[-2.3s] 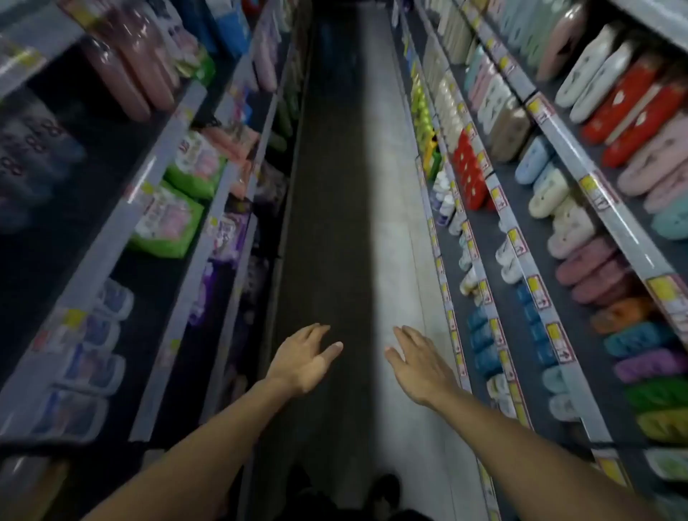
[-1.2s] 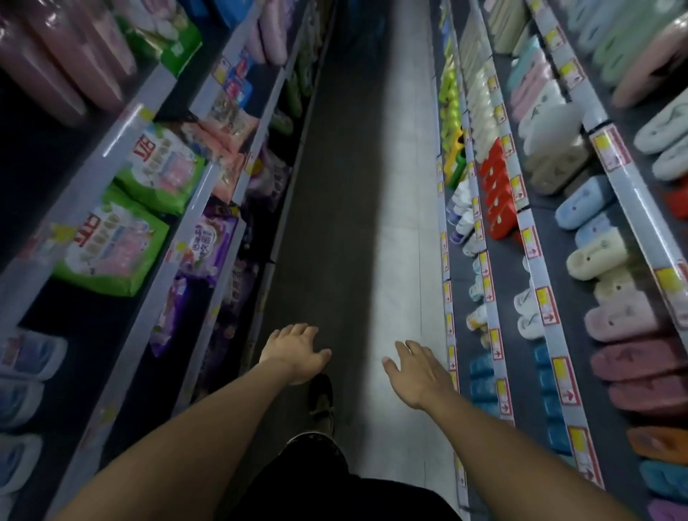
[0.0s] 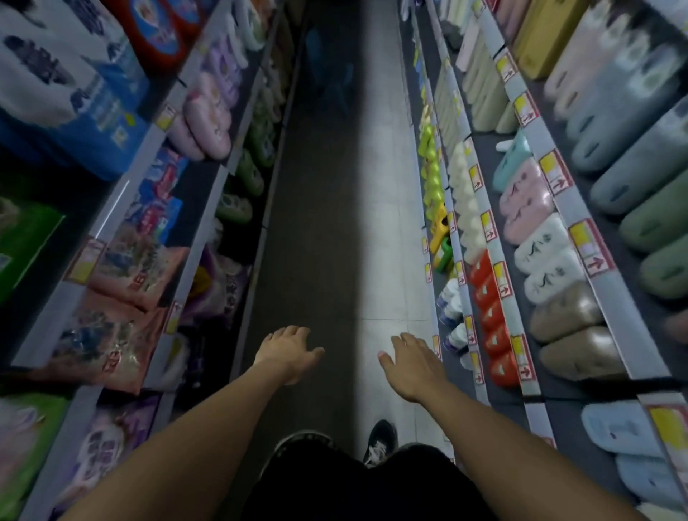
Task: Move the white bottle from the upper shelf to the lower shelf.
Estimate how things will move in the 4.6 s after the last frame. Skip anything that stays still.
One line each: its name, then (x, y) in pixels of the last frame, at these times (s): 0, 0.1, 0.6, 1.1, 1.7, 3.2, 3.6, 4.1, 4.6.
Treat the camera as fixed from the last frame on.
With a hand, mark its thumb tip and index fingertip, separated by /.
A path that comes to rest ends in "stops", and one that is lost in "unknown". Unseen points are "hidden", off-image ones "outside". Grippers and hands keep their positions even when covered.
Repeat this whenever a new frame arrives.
left hand: (321, 346)/(305, 326) (329, 327)/(312, 309) (320, 237)/(308, 231) (299, 157)/(292, 158) (328, 92)/(319, 95) (327, 11)/(322, 17) outside outside outside
right hand: (383, 350)/(394, 336) (387, 331)/(398, 320) (373, 246)/(384, 243) (343, 151)/(355, 152) (370, 85)/(377, 89) (361, 12)/(369, 19) outside outside outside

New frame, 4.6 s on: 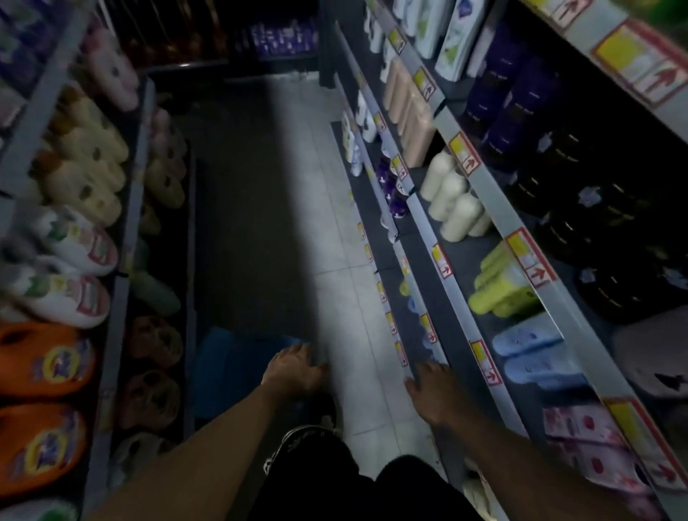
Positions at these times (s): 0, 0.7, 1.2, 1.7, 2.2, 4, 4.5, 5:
left hand: (334, 360)/(313, 347) (362, 276)/(348, 267) (403, 257)/(392, 246) (400, 232)/(401, 227) (387, 266)/(390, 262) (374, 313)/(378, 306) unknown
right hand: (406, 377)/(419, 365) (420, 303)/(432, 294) (445, 293)/(451, 301) (426, 293)/(439, 305) (393, 314)/(405, 325) (374, 316)/(389, 318) unknown

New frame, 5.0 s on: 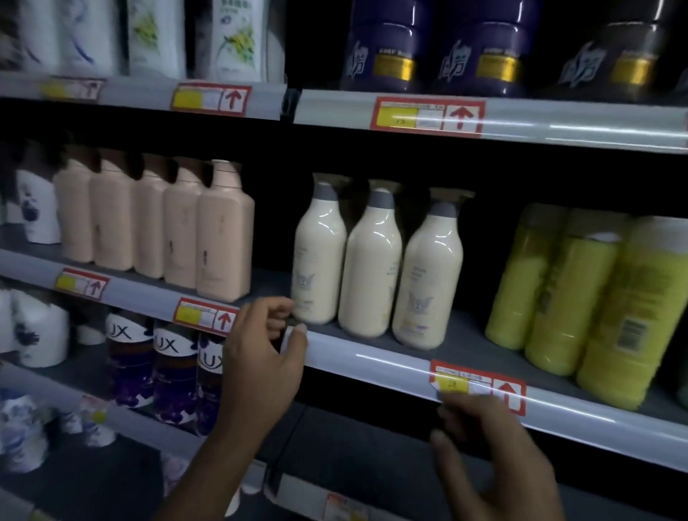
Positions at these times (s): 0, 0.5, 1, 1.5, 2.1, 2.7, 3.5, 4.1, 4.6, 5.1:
white pump bottle with gray collar: (319, 256) (319, 251) (310, 240) (321, 334) (290, 447) (315, 441) (342, 417) (342, 406) stops
white pump bottle with gray collar: (429, 276) (426, 267) (437, 274) (395, 366) (346, 474) (364, 443) (382, 419) (381, 414) (377, 411) (376, 408)
left hand: (297, 327)/(293, 308) (332, 288)/(295, 247) (323, 270)/(296, 243) (347, 383)/(290, 309) (310, 493)/(279, 454) (334, 472)/(298, 431) (355, 442)/(323, 402) (348, 438)/(322, 405) (348, 431)/(321, 402) (348, 435)/(325, 411)
right hand: (424, 441)/(429, 408) (395, 312)/(445, 270) (423, 302)/(451, 269) (378, 442)/(409, 343) outside/(351, 457) (353, 484)/(372, 434) (368, 448)/(393, 426) (363, 445)/(395, 432) stops

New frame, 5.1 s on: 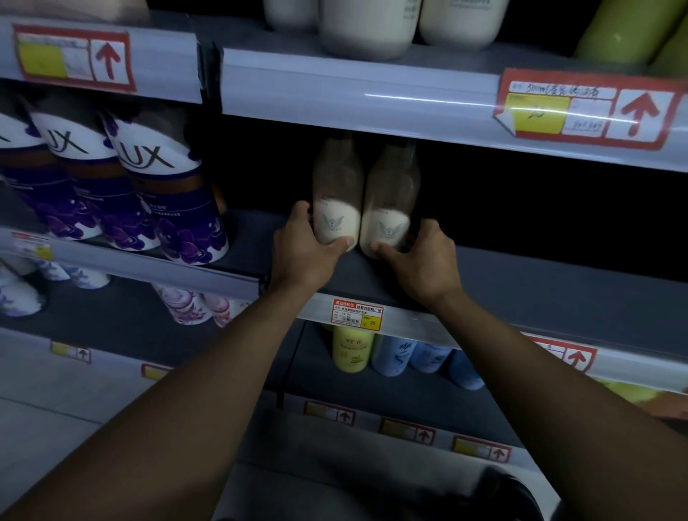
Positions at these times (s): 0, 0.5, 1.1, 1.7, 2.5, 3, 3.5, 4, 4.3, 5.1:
white pump bottle with gray collar: (369, 24) (369, 24) (369, 24) outside outside outside (200, 60) (285, 256) (312, 253) (318, 211)
white pump bottle with gray collar: (463, 19) (463, 19) (463, 19) (463, 19) outside outside outside (413, 261) (439, 254) (446, 220)
left hand: (353, 242)/(322, 219) (317, 243)/(308, 207) (310, 164)/(316, 160) outside outside outside (223, 77)/outside (312, 313)/(263, 229) (330, 295)/(299, 232) (342, 246)/(298, 198)
right hand: (372, 245)/(406, 236) (401, 254)/(410, 230) (427, 211)/(422, 182) outside outside outside (423, 178)/(442, 94) (397, 342)/(399, 237) (419, 317)/(436, 246) (418, 260)/(458, 248)

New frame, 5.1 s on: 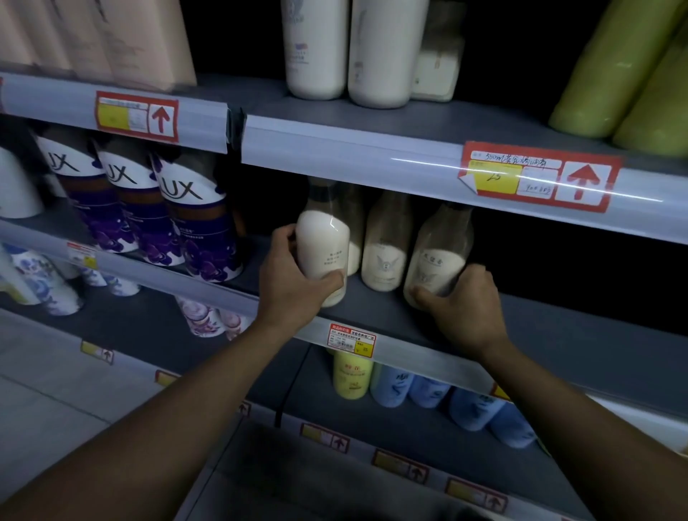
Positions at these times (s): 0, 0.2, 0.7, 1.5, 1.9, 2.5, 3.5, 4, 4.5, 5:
white pump bottle with gray collar: (316, 43) (316, 43) (316, 43) (316, 43) (316, 43) (316, 43) (316, 43) outside outside outside
white pump bottle with gray collar: (385, 48) (385, 48) (385, 48) (385, 48) (385, 48) (385, 48) (385, 48) (403, 6) (423, 16) outside
left hand: (340, 274)/(304, 229) (339, 275)/(304, 228) (336, 270)/(296, 226) (336, 271)/(295, 227) (337, 272)/(296, 227) (320, 275)/(281, 219) (287, 66)/(269, 28) (337, 57)/(290, 22) (362, 30)/(305, 11) outside
right hand: (411, 292)/(451, 284) (413, 291)/(453, 282) (413, 283)/(455, 275) (410, 276)/(438, 288) (415, 282)/(442, 285) (435, 280)/(469, 288) (377, 55)/outside (359, 53)/(431, 29) (376, 54)/(431, 40) (408, 2)/outside

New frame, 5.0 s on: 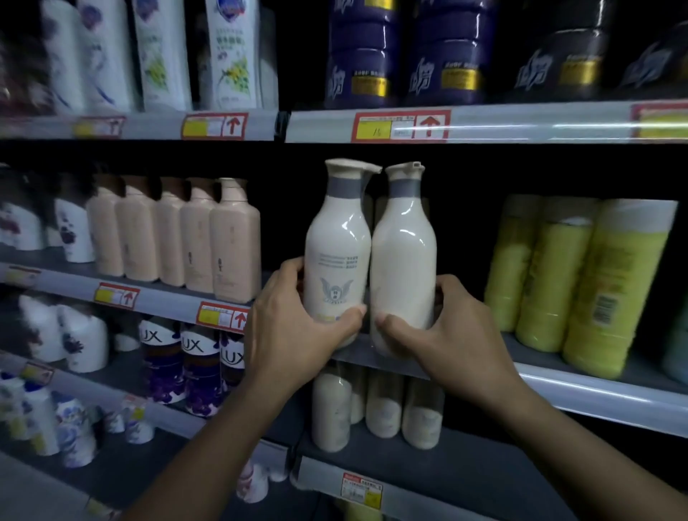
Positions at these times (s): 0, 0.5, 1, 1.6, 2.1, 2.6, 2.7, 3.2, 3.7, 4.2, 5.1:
white pump bottle with gray collar: (338, 258) (354, 385) (369, 470) (374, 415) (378, 408) stops
white pump bottle with gray collar: (403, 266) (426, 404) (429, 474) (428, 429) (424, 419) stops
left hand: (365, 312)/(318, 266) (388, 463)/(338, 385) outside/(362, 464) (403, 455)/(364, 424) (405, 443)/(366, 413) (394, 447)/(365, 412) (390, 446)/(363, 413) (390, 448)/(359, 420) (389, 449)/(359, 422) (388, 448)/(359, 421) (386, 451)/(358, 432)
right hand: (382, 317)/(417, 292) (402, 488)/(433, 419) outside/(437, 476) (409, 476)/(436, 436) (402, 460)/(436, 437) (404, 466)/(439, 439) (404, 466)/(439, 441) (405, 465)/(438, 437) (402, 462)/(435, 437) (400, 459)/(435, 435) (403, 465)/(434, 431)

